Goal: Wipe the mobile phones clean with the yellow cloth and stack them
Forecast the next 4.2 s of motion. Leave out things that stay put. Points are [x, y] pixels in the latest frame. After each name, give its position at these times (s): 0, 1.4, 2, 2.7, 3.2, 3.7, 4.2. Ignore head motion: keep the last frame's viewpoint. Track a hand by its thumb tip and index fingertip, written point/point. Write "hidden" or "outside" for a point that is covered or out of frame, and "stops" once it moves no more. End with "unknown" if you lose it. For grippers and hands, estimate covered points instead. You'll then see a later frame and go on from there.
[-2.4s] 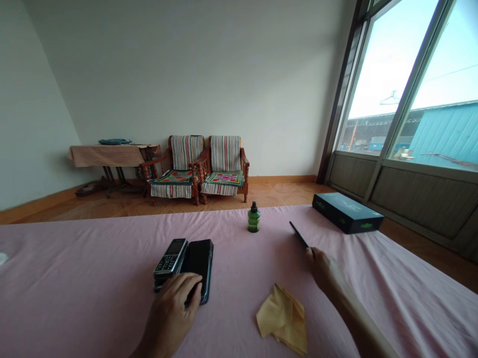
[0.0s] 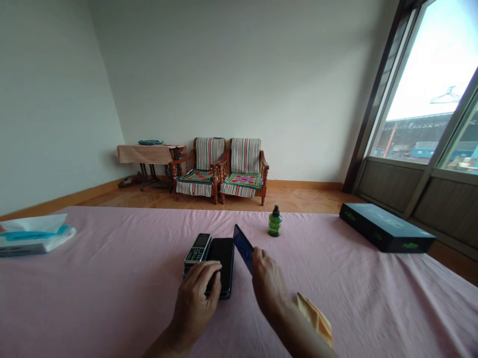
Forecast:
dark blue smartphone: [245, 250] [247, 258] [249, 252] [247, 255] [247, 260] stops
right hand: [264, 264]/[251, 262] [250, 280]/[256, 259] [252, 271]/[252, 266] [251, 274]/[256, 255] [246, 280]/[253, 259] [260, 279]/[262, 263] [248, 280]/[259, 257]

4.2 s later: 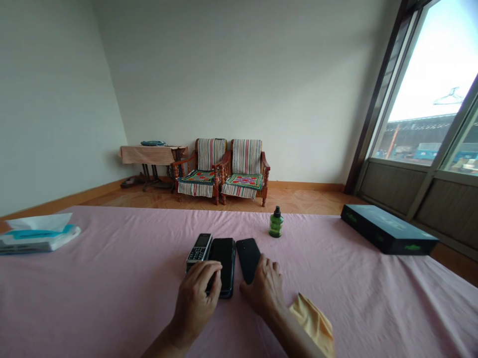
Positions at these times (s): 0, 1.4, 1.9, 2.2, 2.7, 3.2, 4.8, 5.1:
dark blue smartphone: [250, 260] [256, 264] [262, 268] stops
left hand: [217, 273]/[223, 270] [214, 299]/[224, 276] [207, 302]/[214, 277] [207, 301]/[211, 277] [209, 302]/[206, 276] [212, 296]/[212, 281] [229, 274]/[225, 276] [232, 268]/[228, 277]
right hand: [250, 280]/[261, 258] [255, 289]/[254, 262] [231, 292]/[231, 290] [227, 280]/[227, 281] [232, 279]/[232, 280] [230, 303]/[237, 298] unknown

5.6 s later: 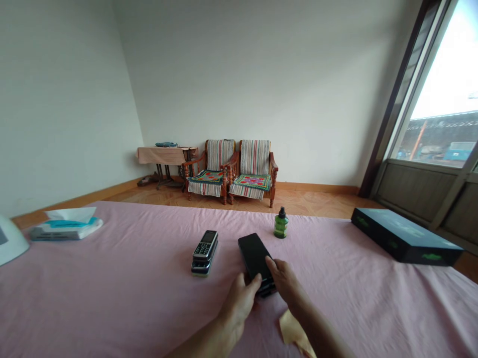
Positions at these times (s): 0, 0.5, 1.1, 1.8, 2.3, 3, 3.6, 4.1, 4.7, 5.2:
stack of black smartphones: [257, 262] [261, 262] [258, 264] [228, 260] [225, 257] stops
yellow cloth: [296, 333] [296, 333] [296, 333] [296, 333] [296, 333] [307, 324] [254, 261] [236, 272] [295, 262] [326, 270]
left hand: [263, 271]/[260, 275] [269, 279]/[268, 276] [267, 300]/[262, 262] [225, 301]/[211, 273] [222, 311]/[210, 281] [258, 320]/[255, 290] unknown
right hand: [266, 257]/[267, 273] [269, 261]/[270, 273] [268, 254]/[268, 271] [237, 262]/[236, 271] [272, 289]/[268, 276] [310, 318]/[302, 319] [266, 262]/[260, 268] [249, 306]/[245, 297] [287, 272]/[285, 292] [303, 269]/[286, 270]

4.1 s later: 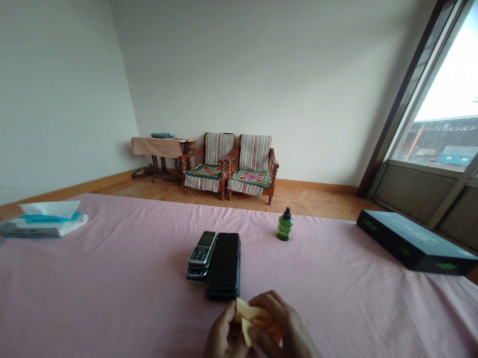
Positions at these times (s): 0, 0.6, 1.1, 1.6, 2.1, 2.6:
yellow cloth: [255, 320] [359, 323] [414, 341] hidden hidden [432, 335]
right hand: [255, 327]/[249, 313] [300, 288]/[295, 309] [317, 282]/[295, 281] [300, 295]/[289, 305] [322, 282]/[311, 292] [328, 281]/[314, 267]

